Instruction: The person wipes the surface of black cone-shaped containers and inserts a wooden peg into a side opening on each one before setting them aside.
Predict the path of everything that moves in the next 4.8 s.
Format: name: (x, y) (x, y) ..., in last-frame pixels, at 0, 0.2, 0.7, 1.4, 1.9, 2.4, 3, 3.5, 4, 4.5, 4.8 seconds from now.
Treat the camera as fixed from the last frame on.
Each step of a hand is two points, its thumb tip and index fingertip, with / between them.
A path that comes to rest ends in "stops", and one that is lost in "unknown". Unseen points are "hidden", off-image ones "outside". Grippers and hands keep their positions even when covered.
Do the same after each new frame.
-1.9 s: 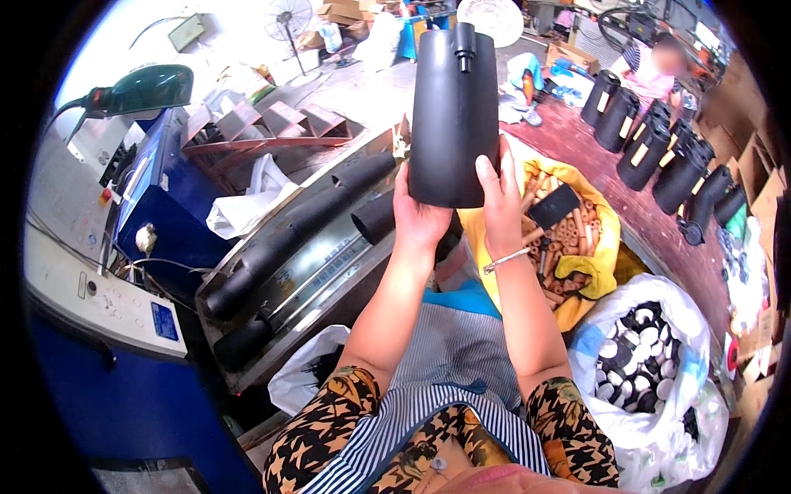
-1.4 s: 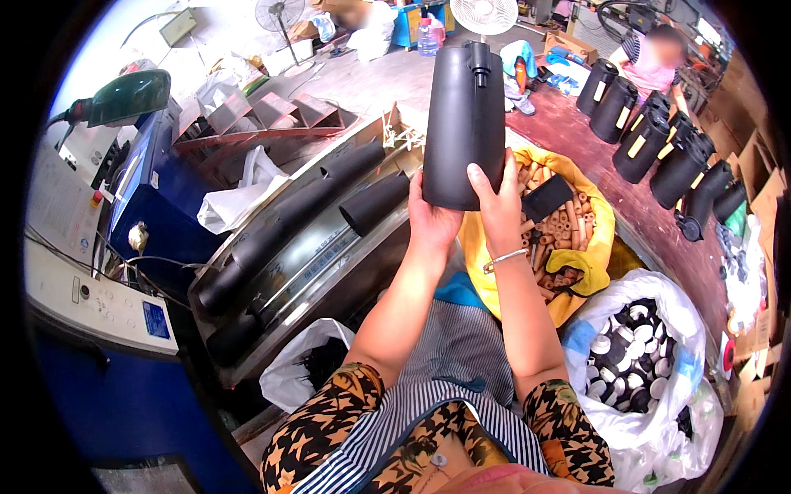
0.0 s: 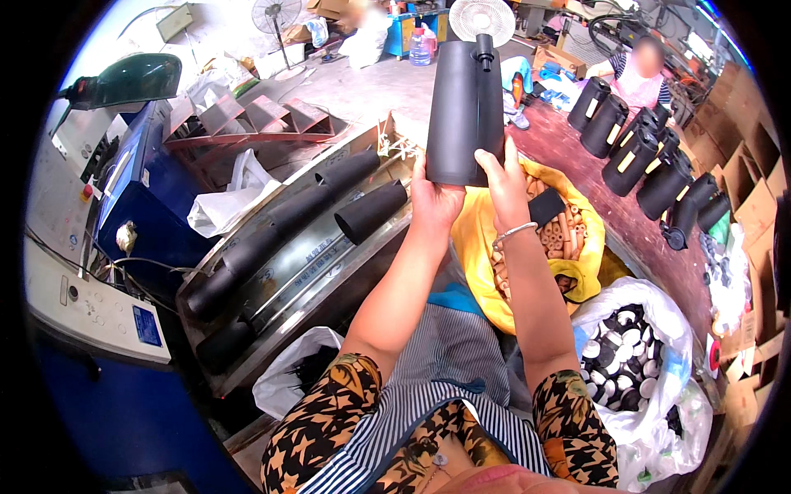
black cone-shaped container: (466, 114) (464, 118) (453, 122) (454, 127) (414, 154) (260, 257) (306, 261) (335, 239) stops
black cone-shaped container: (226, 345) (226, 345) (226, 345) (226, 345) (226, 345) (226, 345) (226, 345) (226, 345) (224, 299) (259, 298) (263, 309)
left hand: (423, 152)/(437, 138) (426, 156)/(438, 142) (415, 164)/(431, 148) (418, 166)/(435, 150) (370, 189)/(386, 178) (252, 271)/(251, 267) (298, 287)/(292, 282) (287, 302)/(279, 296) (202, 293)/(201, 288) (239, 300)/(232, 285) (235, 310)/(229, 299)
right hand: (480, 151)/(494, 131) (476, 158)/(499, 138) (460, 173)/(492, 141) (475, 162)/(495, 148) (453, 197)/(462, 180) (378, 347)/(372, 340) (381, 344)/(376, 337) (384, 345)/(376, 337) (383, 343)/(378, 336) (386, 346)/(382, 340) (414, 330)/(407, 319)

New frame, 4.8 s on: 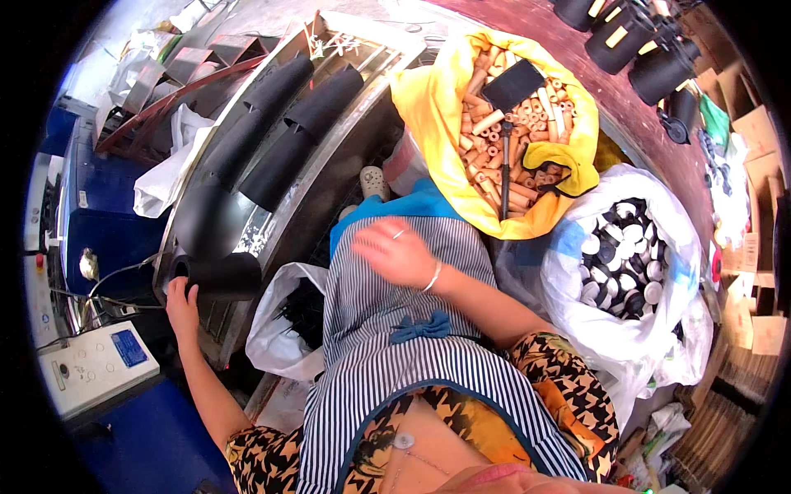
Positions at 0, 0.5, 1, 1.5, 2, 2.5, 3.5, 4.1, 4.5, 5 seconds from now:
black cone-shaped container: (219, 277) (185, 285) (212, 277) (197, 283) (200, 281) (214, 277) (183, 269) (248, 276) (217, 244) (259, 220)
yellow and grey cloth: (560, 164) (546, 156) (486, 153) (212, 257) (227, 252) (233, 286) (251, 197) (199, 203) (280, 138) (244, 321)
left hand: (195, 289)/(186, 280) (170, 291)/(161, 285) (212, 283)/(202, 277) (225, 288)/(214, 291) (231, 284)/(208, 268) (221, 256)/(205, 253) (192, 343)/(188, 320) (235, 300)/(243, 286) (208, 298)/(226, 268) (239, 270)/(263, 258)
right hand: (374, 256)/(362, 245) (562, 164)/(566, 154) (513, 115)/(500, 114) (219, 262)/(217, 250) (227, 218)/(227, 227) (241, 283)/(227, 258) (248, 187)/(246, 176) (235, 167)/(209, 179) (295, 174)/(257, 146) (291, 314)/(260, 313)

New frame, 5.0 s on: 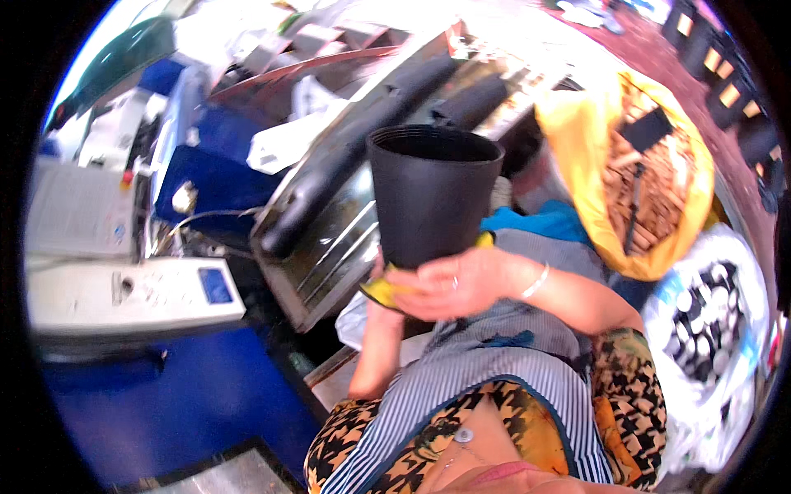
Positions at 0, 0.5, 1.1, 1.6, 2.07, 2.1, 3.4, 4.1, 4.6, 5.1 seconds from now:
black cone-shaped container: (430, 198) (529, 255) (543, 262) (532, 263) (537, 269) (537, 271) (526, 252) (454, 207) stops
yellow and grey cloth: (386, 290) (691, 184) (672, 192) stops
wooden peg: hidden hidden (625, 200) (531, 278) (519, 298) (518, 300) (470, 224) (448, 235) (437, 241) (439, 240)
black and white lid: hidden hidden hidden hidden hidden hidden hidden (565, 237) (471, 218) (473, 218)
left hand: (379, 242)/(405, 237) (468, 253)/(463, 242) (467, 233)/(488, 252) (462, 237)/(488, 265) (476, 262)/(492, 284) (478, 264)/(492, 286) (474, 249)/(470, 241) (434, 237)/(446, 234) (444, 233)/(455, 229) (448, 232)/(463, 231)
right hand: (435, 294)/(408, 286) (663, 176)/(670, 174) (637, 221)/(637, 204) (546, 293)/(542, 267) (525, 311)/(520, 288) (523, 312)/(519, 291) (682, 309)/(684, 304) (605, 241)/(606, 233) (496, 237)/(465, 203) (495, 223)/(461, 213)

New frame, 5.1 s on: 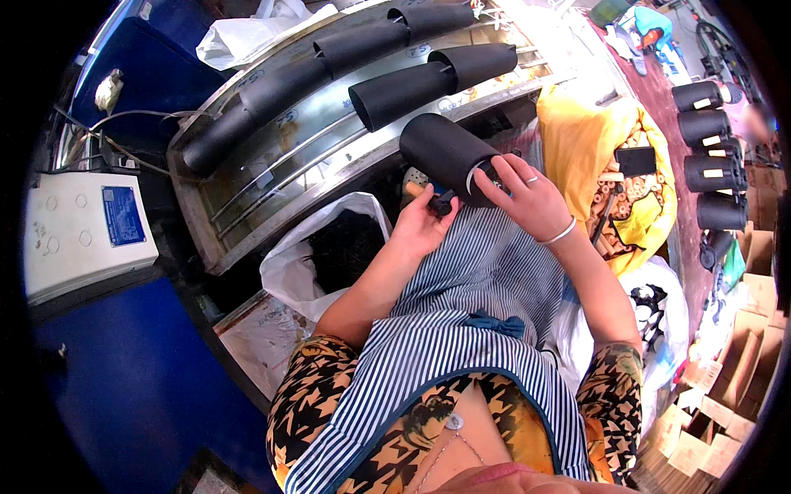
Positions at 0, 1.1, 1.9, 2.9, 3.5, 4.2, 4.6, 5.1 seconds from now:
black cone-shaped container: (447, 156) (512, 144) (535, 246) (522, 230) (519, 230) (562, 262) (564, 255) (554, 255)
wooden peg: (414, 189) (464, 185) (516, 243) (495, 209) (480, 208) (509, 185) (521, 167) (545, 224)
round black base cap: hidden hidden hidden hidden (528, 370) (613, 287) (610, 274) (591, 253)
left hand: (428, 183)/(444, 186) (473, 192)/(467, 171) (489, 239)/(503, 229) (472, 214)/(476, 196) (445, 212)/(459, 190) (473, 193)/(471, 171) (486, 186)/(488, 169) (501, 237)/(504, 223)
right hand: (504, 194)/(479, 173) (522, 213)/(493, 219) (498, 370)/(511, 367) (496, 391)/(498, 398) (540, 376)/(542, 372) (600, 329)/(615, 283) (601, 305)/(607, 262) (603, 252)/(589, 223)

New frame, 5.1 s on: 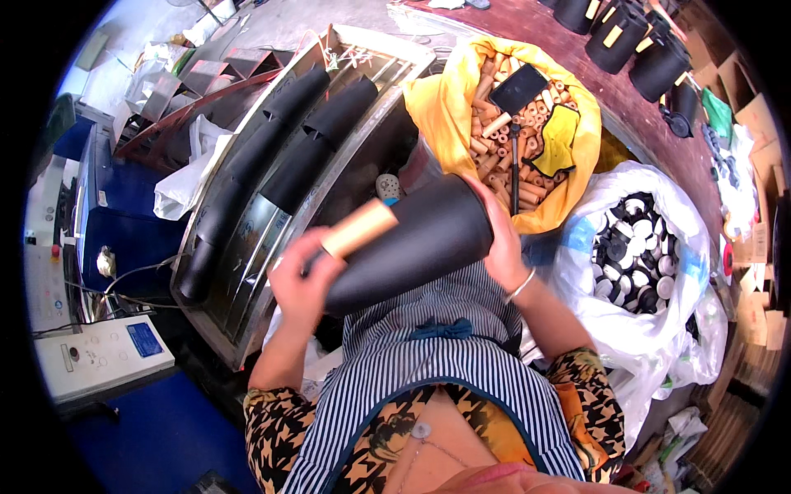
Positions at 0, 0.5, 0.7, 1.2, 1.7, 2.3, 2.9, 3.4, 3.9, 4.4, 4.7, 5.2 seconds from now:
black cone-shaped container: (405, 247) (451, 214) (589, 182) (619, 69) (621, 46) hidden hidden hidden hidden hidden hidden hidden
black cone-shaped container: hidden hidden hidden hidden hidden hidden hidden (333, 411) (288, 339) (309, 310) (313, 318) (302, 309)
wooden peg: (360, 230) (486, 250) (650, 179) (622, 91) (625, 50) hidden hidden hidden hidden hidden hidden hidden
black and white lid: hidden (388, 198) (589, 98) (647, 51) hidden hidden hidden hidden hidden hidden hidden hidden
round black base cap: (478, 216) (552, 251) (580, 266) hidden hidden hidden hidden hidden hidden hidden hidden hidden
left hand: (338, 261)/(335, 248) (453, 258)/(457, 237) (420, 205)/(413, 175) (400, 248)/(399, 237) (402, 242)/(401, 234) (267, 341)/(265, 338) (332, 359)/(321, 358) (330, 428)/(336, 431) (264, 363)/(272, 353) (297, 311)/(307, 303) (302, 312)/(315, 306) (272, 322)/(282, 311)
right hand: (486, 207)/(461, 189) (478, 269)/(483, 239) (642, 168)/(632, 171) (626, 76)/(628, 80) (584, 72)/(597, 70) (392, 266)/(362, 260) (386, 293)/(372, 284) (378, 293)/(361, 289) (317, 343)/(290, 335) (330, 331)/(304, 317) (326, 345)/(309, 329) (364, 280)/(358, 268)

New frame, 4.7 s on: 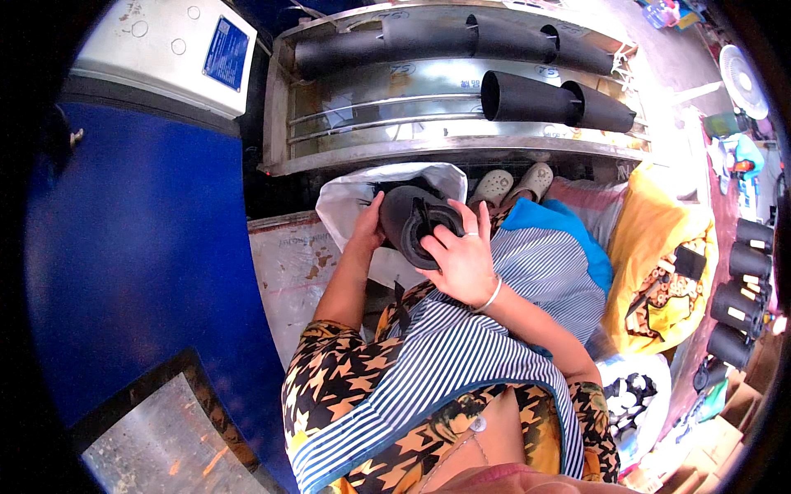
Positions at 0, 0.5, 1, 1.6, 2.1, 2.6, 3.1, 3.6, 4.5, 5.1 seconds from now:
black cone-shaped container: (418, 225) (408, 202) (395, 94) (467, 91) (467, 91) (467, 91) (467, 91) (467, 91) hidden hidden
black cone-shaped container: (581, 52) (581, 52) (581, 52) (581, 52) (589, 50) (599, 36) (511, 109) (528, 121) (607, 137) (579, 171)
yellow and grey cloth: (673, 314) (673, 314) (673, 314) (673, 314) (673, 314) (673, 314) (673, 314) (673, 314) (673, 314) (672, 295)
left hand: (381, 191)/(396, 197) (349, 172)/(368, 172) (333, 103)/(335, 102) (495, 42)/(488, 38) (552, 43)/(549, 41) (538, 42)/(559, 45) (469, 134)/(488, 131) (462, 140)/(484, 143) (544, 97)/(570, 45) (538, 142)/(563, 111)
right hand: (423, 273)/(426, 243) (512, 255)/(518, 241) (519, 262)/(522, 251) (519, 260)/(523, 251) (520, 264)/(523, 250) (505, 252)/(510, 252) (528, 260)/(532, 255) (537, 176)/(557, 134) (655, 294)/(668, 288) (685, 301)/(689, 296)

